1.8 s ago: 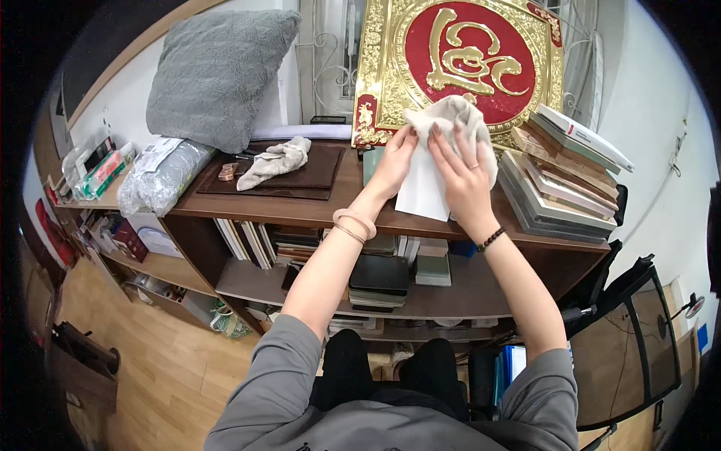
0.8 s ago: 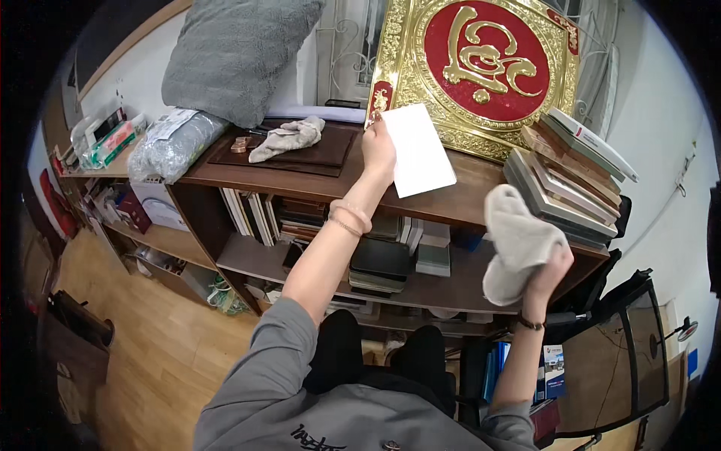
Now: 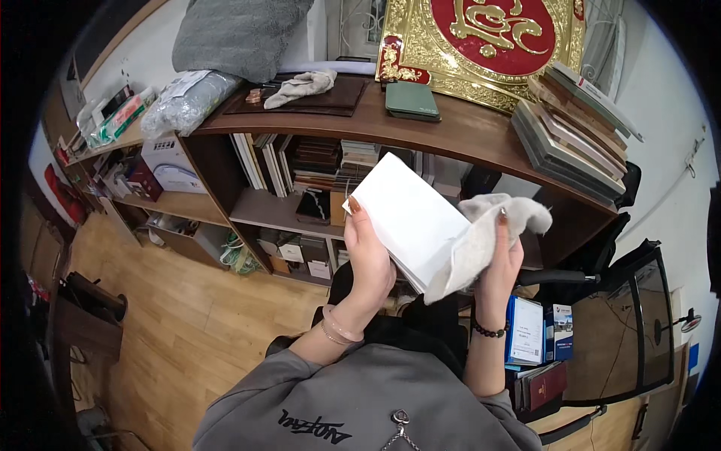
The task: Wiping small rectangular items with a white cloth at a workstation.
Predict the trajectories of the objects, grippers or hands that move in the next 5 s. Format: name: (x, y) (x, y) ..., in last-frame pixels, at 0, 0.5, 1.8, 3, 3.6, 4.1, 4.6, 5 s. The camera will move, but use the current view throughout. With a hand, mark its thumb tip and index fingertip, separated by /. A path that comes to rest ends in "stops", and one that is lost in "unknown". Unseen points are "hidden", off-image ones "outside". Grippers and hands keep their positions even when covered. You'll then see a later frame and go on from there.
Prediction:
white cleaning cloth: (482, 239) (480, 224) (442, 263) (508, 261) (395, 233) (481, 333) (489, 337) (468, 336)
stack of white sample cards: (406, 221) (406, 242) (375, 278) (379, 249) (393, 278) (500, 121) (484, 130) (484, 130)
left hand: (346, 202)/(372, 195) (393, 207)/(411, 206) (369, 234)/(374, 212) (344, 215)/(405, 208) (366, 236)/(407, 220) (528, 124)/(505, 104) (474, 100)/(436, 68) (428, 102)/(392, 84)
right hand: (500, 223)/(489, 210) (509, 225)/(493, 203) (464, 241)/(442, 231) (528, 264)/(531, 235) (424, 284)/(414, 250) (525, 328)/(505, 307) (522, 338)/(515, 320) (494, 331)/(488, 318)

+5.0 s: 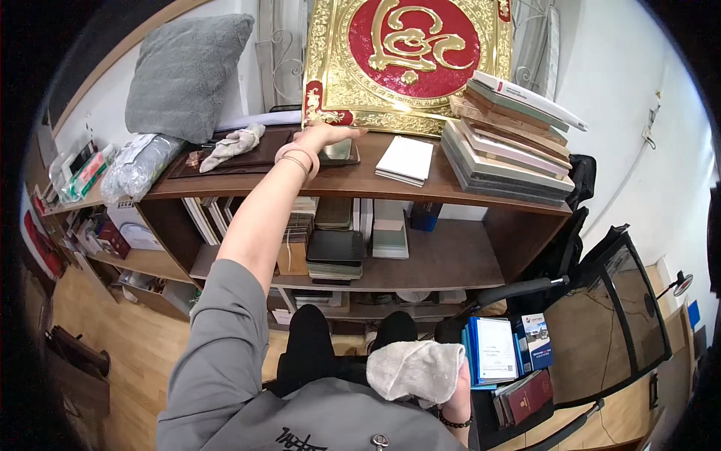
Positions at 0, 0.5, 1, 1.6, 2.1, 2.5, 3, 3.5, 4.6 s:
white cleaning cloth: (415, 370) (410, 368) (404, 354) (337, 287) (384, 367) (377, 361) (403, 324) (340, 321) (321, 310)
green sample swatch deck: (339, 151) (333, 156) (337, 165) (342, 217) (353, 323) (324, 327) (321, 321) hidden (321, 339)
left hand: (354, 142)/(320, 129) (350, 161)/(318, 135) (353, 175)/(320, 146) (342, 242)/(311, 186) (316, 334)/(315, 284) (299, 320)/(325, 317) (298, 316)/(328, 311) unknown
right hand: (440, 361)/(433, 349) (433, 356)/(421, 349) (431, 336)/(409, 327) (363, 227)/(338, 226) (378, 329)/(363, 323) (384, 331)/(372, 323) (429, 323)/(418, 295) (349, 336)/(353, 302) (354, 331)/(330, 299)

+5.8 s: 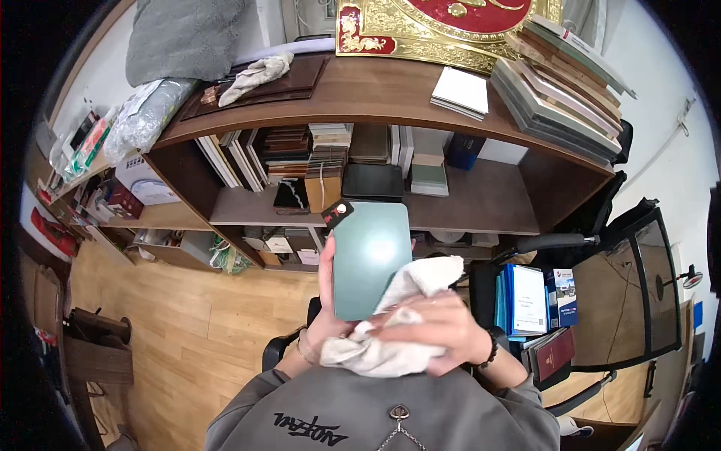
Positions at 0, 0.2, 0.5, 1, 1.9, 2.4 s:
white cleaning cloth: (394, 327) (428, 217) (378, 259) (425, 240) (404, 325) (428, 310)
green sample swatch deck: (371, 259) (382, 273) (375, 261) (410, 290) (396, 259) (414, 249)
left hand: (332, 238)/(386, 226) (340, 245)/(386, 234) (345, 256)/(376, 240) (371, 254)/(407, 250) (365, 228)/(420, 227) (391, 230)/(393, 215)
right hand: (415, 351)/(378, 337) (449, 260)/(451, 213) (406, 298)/(378, 272) (430, 300)/(411, 270) (443, 341)/(420, 323) (403, 295)/(423, 248)

